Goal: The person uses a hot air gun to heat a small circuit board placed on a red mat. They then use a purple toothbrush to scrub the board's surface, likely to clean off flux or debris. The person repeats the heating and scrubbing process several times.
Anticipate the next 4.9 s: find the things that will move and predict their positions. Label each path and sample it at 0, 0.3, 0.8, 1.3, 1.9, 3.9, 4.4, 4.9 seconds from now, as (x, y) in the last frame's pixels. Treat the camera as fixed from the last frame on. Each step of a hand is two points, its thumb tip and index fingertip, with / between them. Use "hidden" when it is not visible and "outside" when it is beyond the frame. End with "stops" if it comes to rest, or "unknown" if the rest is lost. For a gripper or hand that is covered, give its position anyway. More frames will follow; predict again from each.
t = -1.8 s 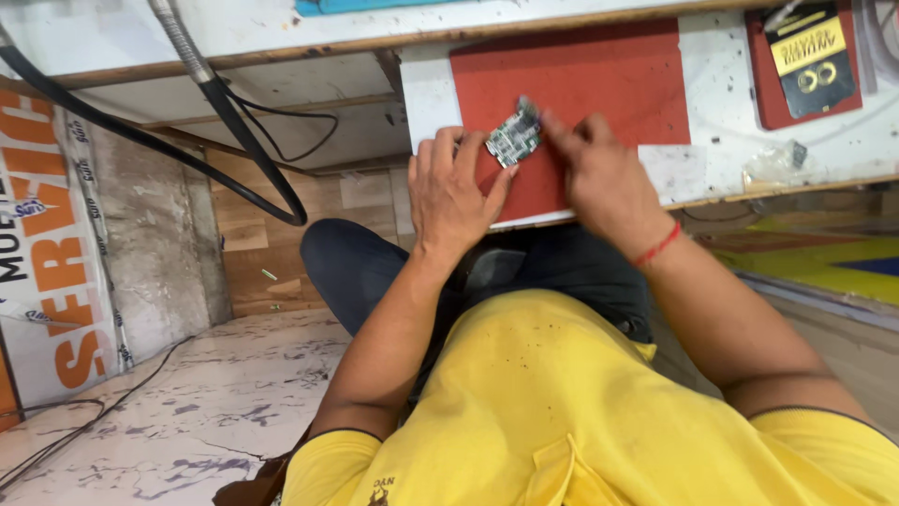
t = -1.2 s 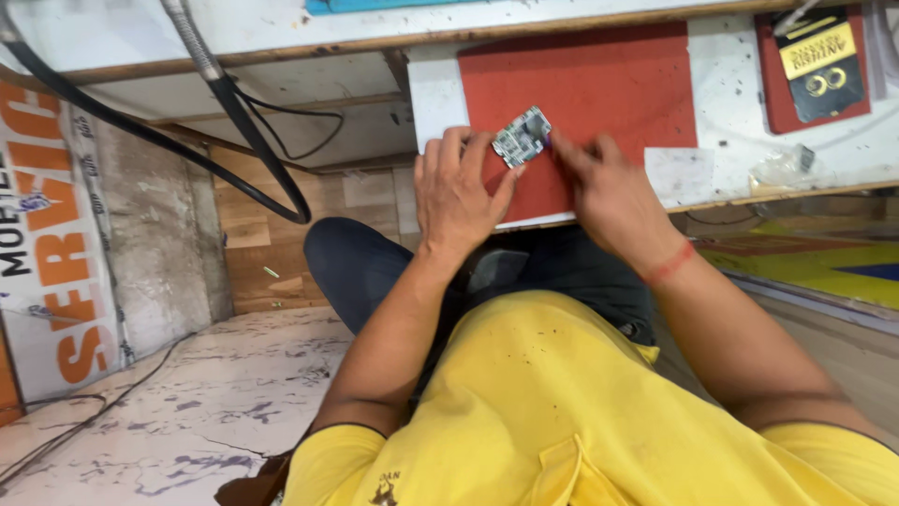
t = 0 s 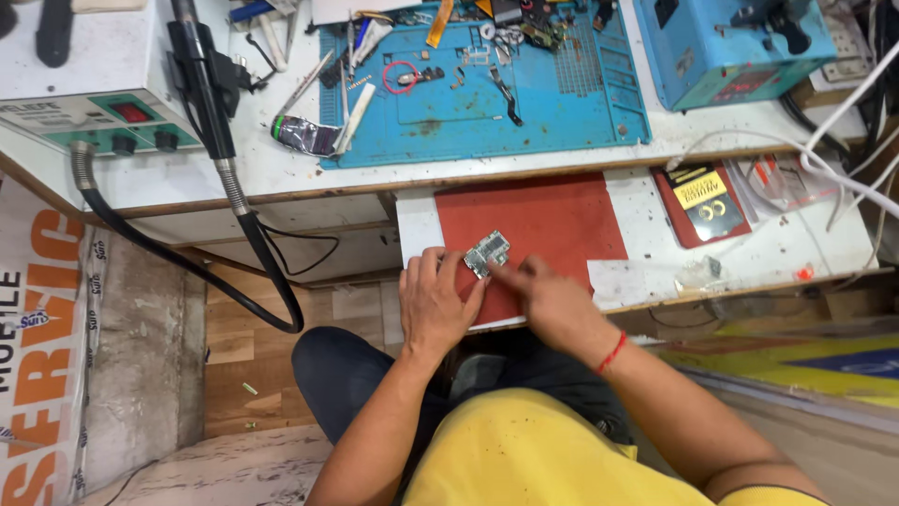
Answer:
purple and green toothbrush: (508, 249) (508, 245) (505, 245) (502, 242) hidden hidden (482, 277) (479, 287)
right hand: (531, 289)/(498, 255) (533, 286)/(504, 252) (534, 287)/(503, 254) (534, 284)/(502, 250) (540, 287)/(508, 257) (548, 284)/(523, 273) (546, 280)/(513, 263) (535, 294)/(509, 273)

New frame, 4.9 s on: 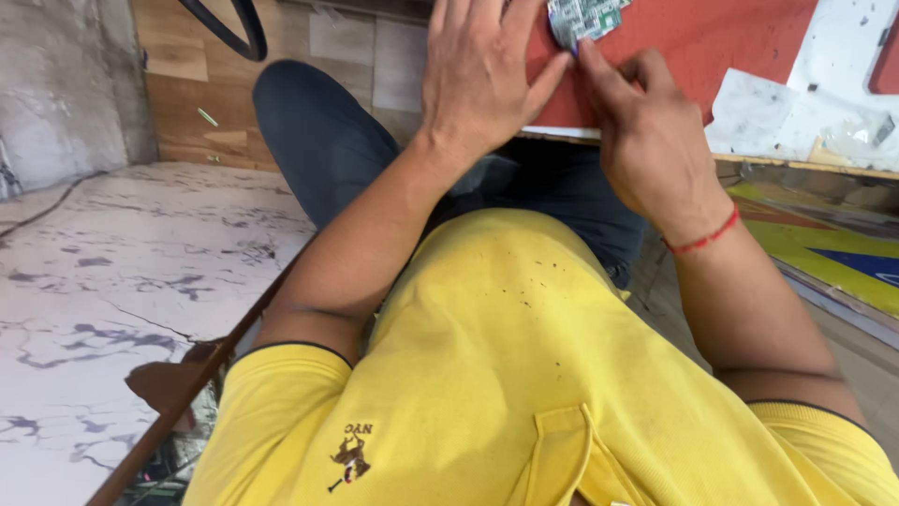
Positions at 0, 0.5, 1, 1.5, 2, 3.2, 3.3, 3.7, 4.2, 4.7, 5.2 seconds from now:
purple and green toothbrush: (575, 48) (587, 28) outside outside outside stops
black hot air gun handpiece: outside outside outside outside (551, 65) (417, 43) (438, 52) (451, 39) (448, 55) (427, 32) (427, 45)
right hand: (618, 87)/(598, 39) (613, 85)/(599, 32) (714, 25)/outside (674, 37)/outside (609, 77)/(677, 7) outside (631, 20)/outside (604, 37)/outside (604, 32)/outside (600, 9)/outside outside

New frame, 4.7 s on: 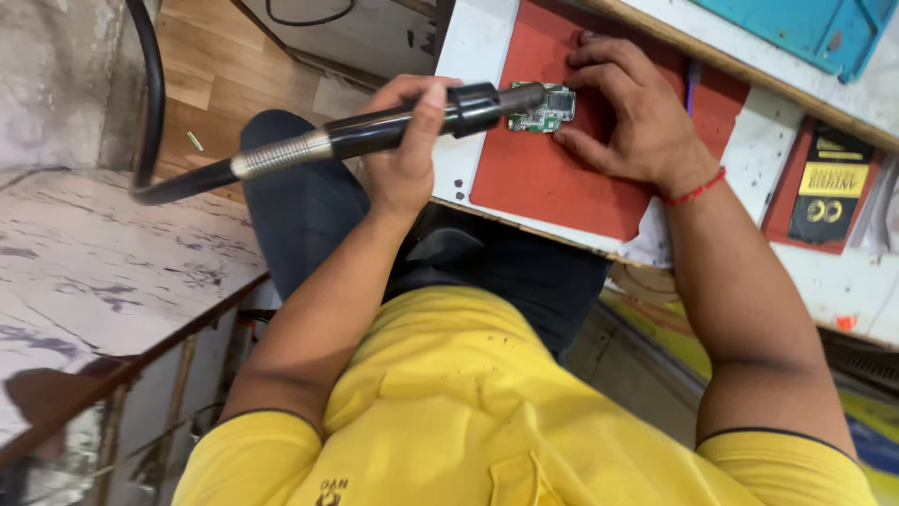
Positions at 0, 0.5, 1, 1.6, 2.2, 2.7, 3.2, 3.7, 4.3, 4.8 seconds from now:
small green circuit board: (542, 108) (548, 103) (548, 103) (548, 103) (548, 98) stops
black hot air gun handpiece: (414, 122) (405, 129) (430, 139) (401, 125) (421, 130) (423, 128) (429, 137) (423, 125) (434, 134) (418, 131)
left hand: (437, 88)/(449, 84) (429, 102)/(429, 104) (460, 110)/(451, 102) (431, 104)/(428, 98) (446, 104)/(439, 91) (458, 107)/(452, 95) (458, 106)/(452, 95) (457, 107)/(449, 91) (460, 106)/(471, 85) (439, 96)/(438, 99)
right hand: (560, 136)/(570, 84) (569, 111)/(575, 78) (586, 110)/(584, 76) (571, 113)/(573, 77) (567, 109)/(569, 66) (571, 99)/(575, 64) (572, 97)/(575, 57) (571, 97)/(574, 59) (577, 96)/(577, 60) (580, 104)/(578, 67)

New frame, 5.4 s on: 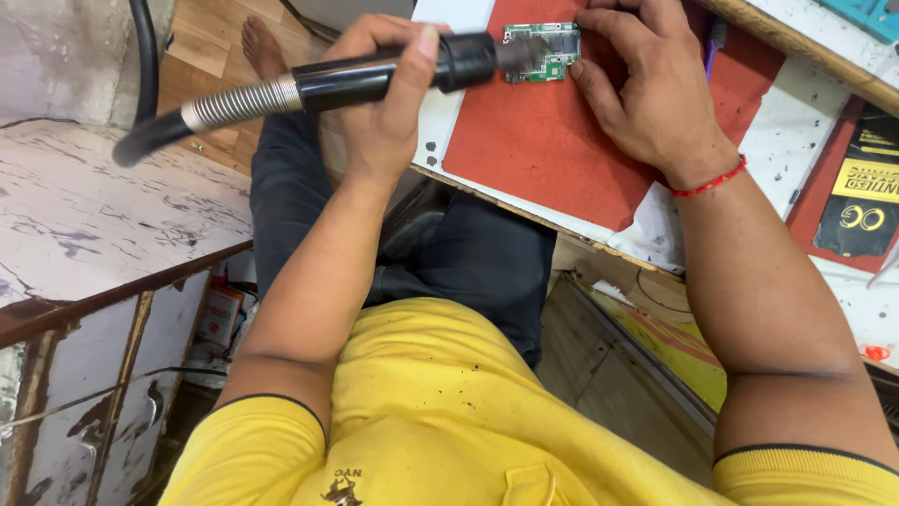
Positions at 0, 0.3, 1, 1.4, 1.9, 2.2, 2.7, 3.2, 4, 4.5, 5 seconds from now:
black hot air gun handpiece: (396, 73) (397, 77) (398, 72) (392, 71) (409, 95) (403, 92) (399, 78) (411, 88) (398, 77) (410, 82) (414, 98)
left hand: (427, 47)/(424, 53) (427, 44)/(421, 49) (435, 43)/(426, 50) (432, 48)/(424, 47) (443, 65)/(434, 64) (435, 54)/(426, 54) (437, 52)/(428, 51) (449, 60)/(437, 56) stops

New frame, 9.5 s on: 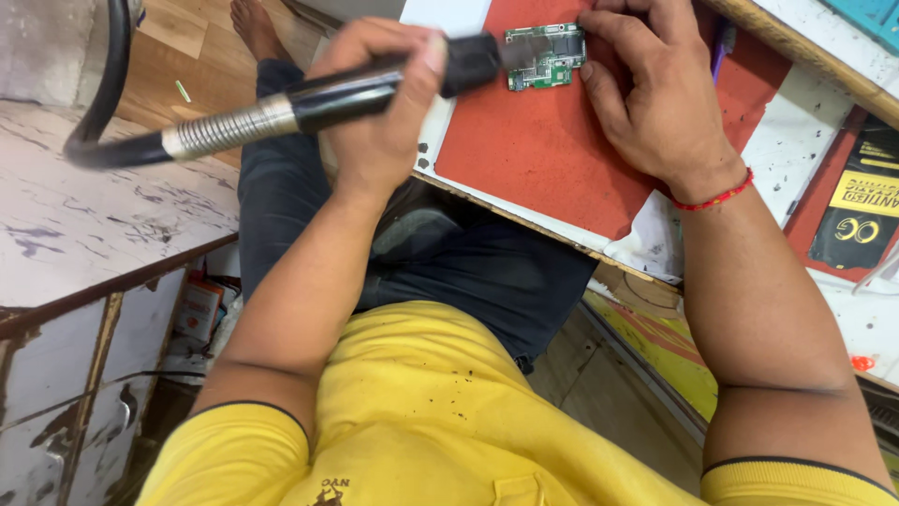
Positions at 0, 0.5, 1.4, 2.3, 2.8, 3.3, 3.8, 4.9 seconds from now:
black hot air gun handpiece: (396, 84) (394, 72) (391, 78) (392, 74) (408, 95) (397, 80) (390, 75) (366, 78)
left hand: (434, 50)/(419, 40) (442, 55)/(423, 48) (440, 62)/(424, 56) (439, 56)/(423, 52) (452, 61)/(431, 57) (438, 51)/(419, 46) (434, 60)/(421, 57) (403, 63)/(390, 61)
right hand: (594, 69)/(590, 28) (597, 70)/(596, 30) (598, 71)/(596, 30) (599, 72)/(595, 29) (599, 71)/(596, 31) (597, 74)/(595, 31) (595, 72)/(595, 32) (578, 78)/(579, 35)

